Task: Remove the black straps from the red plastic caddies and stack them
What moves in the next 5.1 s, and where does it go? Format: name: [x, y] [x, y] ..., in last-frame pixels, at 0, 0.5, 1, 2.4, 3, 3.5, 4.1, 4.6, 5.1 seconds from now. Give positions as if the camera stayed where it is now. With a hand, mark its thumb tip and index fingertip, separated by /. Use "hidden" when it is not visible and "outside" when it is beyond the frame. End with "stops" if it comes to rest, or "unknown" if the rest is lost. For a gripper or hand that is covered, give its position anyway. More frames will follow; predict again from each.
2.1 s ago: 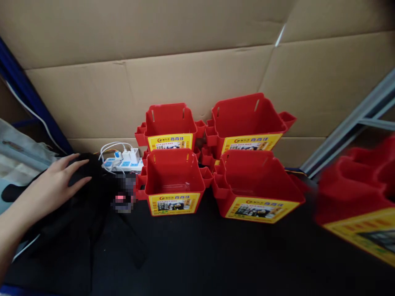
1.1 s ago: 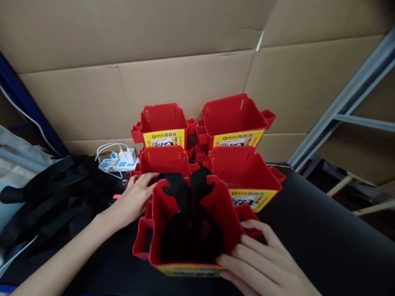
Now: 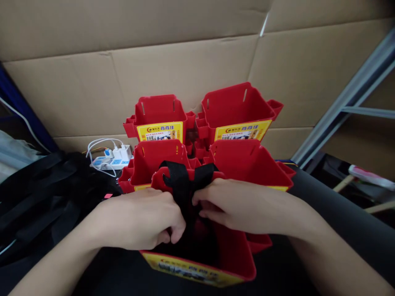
black strap with metal rings: [186, 201] [187, 199] [178, 184] [196, 192] [196, 163] [200, 181] [166, 185] [181, 190] [187, 205]
left hand: [163, 230]/[176, 244] [166, 238]/[175, 253] [158, 134]/[164, 132] [185, 162]/[186, 160] [166, 146]/[166, 143] [191, 165]/[197, 144] [101, 120]/[102, 117] [160, 169]/[163, 159] [160, 174]/[159, 179]
right hand: [207, 209]/[201, 212] [204, 207]/[203, 213] [187, 196]/[176, 157] [202, 164]/[196, 166] [251, 135]/[254, 132] [199, 160]/[193, 151] [248, 235]/[247, 257] [185, 202]/[173, 183] [200, 231]/[211, 242]

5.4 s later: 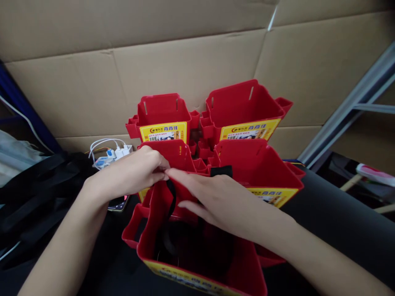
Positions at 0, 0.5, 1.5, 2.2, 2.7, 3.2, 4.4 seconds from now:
black strap with metal rings: [176, 210] [210, 205] [165, 217] [166, 220] [167, 223] [164, 228] [221, 206]
left hand: [162, 174]/[160, 182] [163, 177]/[158, 179] [158, 179]/[181, 186] [164, 178]/[167, 178] [162, 177]/[164, 183] [172, 178]/[170, 187] [173, 177]/[172, 183]

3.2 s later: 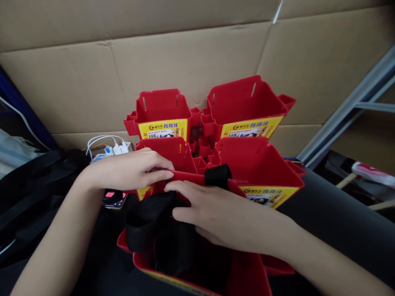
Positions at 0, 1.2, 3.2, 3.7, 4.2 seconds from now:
black strap with metal rings: [164, 226] [222, 204] [274, 199] [247, 216] [201, 228]
right hand: [194, 217]/[182, 213] [277, 145]/[262, 127] [275, 140]/[260, 135] [252, 149]/[236, 157] [228, 234]/[212, 209]

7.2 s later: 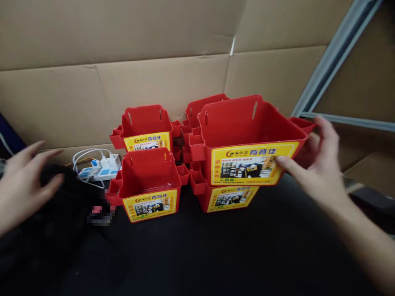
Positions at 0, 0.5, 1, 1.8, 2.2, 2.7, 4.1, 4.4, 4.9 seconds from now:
red plastic caddy with yellow label: [248, 141] [252, 139] [245, 143] [249, 141] [249, 141] [249, 141] hidden [183, 229] [186, 231]
black strap with metal rings: [65, 206] [65, 206] [65, 206] [65, 206] [65, 206] [65, 206] [65, 206] [68, 201] [57, 125]
left hand: [69, 176]/[67, 148] [219, 158]/[216, 134] [219, 163]/[215, 141] [163, 239]/[180, 228] [164, 239]/[179, 231] [164, 240]/[178, 232] [90, 202]/[94, 189] [96, 216]/[96, 205] [62, 97]/[56, 88]
right hand: [277, 152]/[316, 111] [264, 169]/[264, 152] [258, 170]/[257, 155] [189, 231]/[177, 216] [190, 233]/[177, 216] [198, 226]/[181, 214] unknown

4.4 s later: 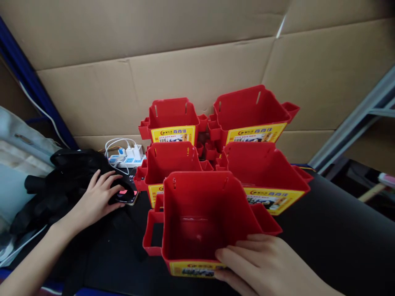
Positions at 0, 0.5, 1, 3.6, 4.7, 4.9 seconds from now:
black strap with metal rings: [102, 183] [104, 115] [191, 149] [233, 132] [219, 130] [218, 134]
left hand: [123, 199]/[122, 189] [111, 88]/[104, 81] [187, 153]/[185, 143] [79, 164]/[71, 146] [216, 156]/[215, 152] [199, 138]/[202, 135]
right hand: [220, 260]/[224, 268] [221, 193]/[212, 179] [204, 141]/[201, 142] [253, 113]/[262, 120] [235, 120]/[235, 120] [234, 132]/[238, 125]

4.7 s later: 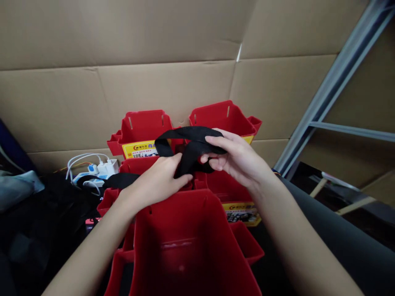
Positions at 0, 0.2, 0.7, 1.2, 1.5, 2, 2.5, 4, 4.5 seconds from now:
black strap with metal rings: [190, 146] [190, 149] [196, 152] [181, 151] [176, 164] [191, 139] [202, 147] [227, 149] [234, 147]
left hand: [190, 173]/[189, 168] [172, 154]/[175, 150] [172, 157]/[169, 159] [143, 158]/[138, 169] [166, 161]/[167, 164] [145, 145]/[134, 161] [194, 162]/[193, 144] [185, 140]/[177, 148] [185, 139]/[182, 143]
right hand: [205, 136]/[205, 135] [206, 147]/[210, 139] [219, 150]/[209, 150] [218, 147]/[210, 145] [176, 181]/[170, 149] [221, 140]/[214, 144] [219, 136]/[213, 136] [268, 160]/[271, 163] [274, 150]/[264, 140]

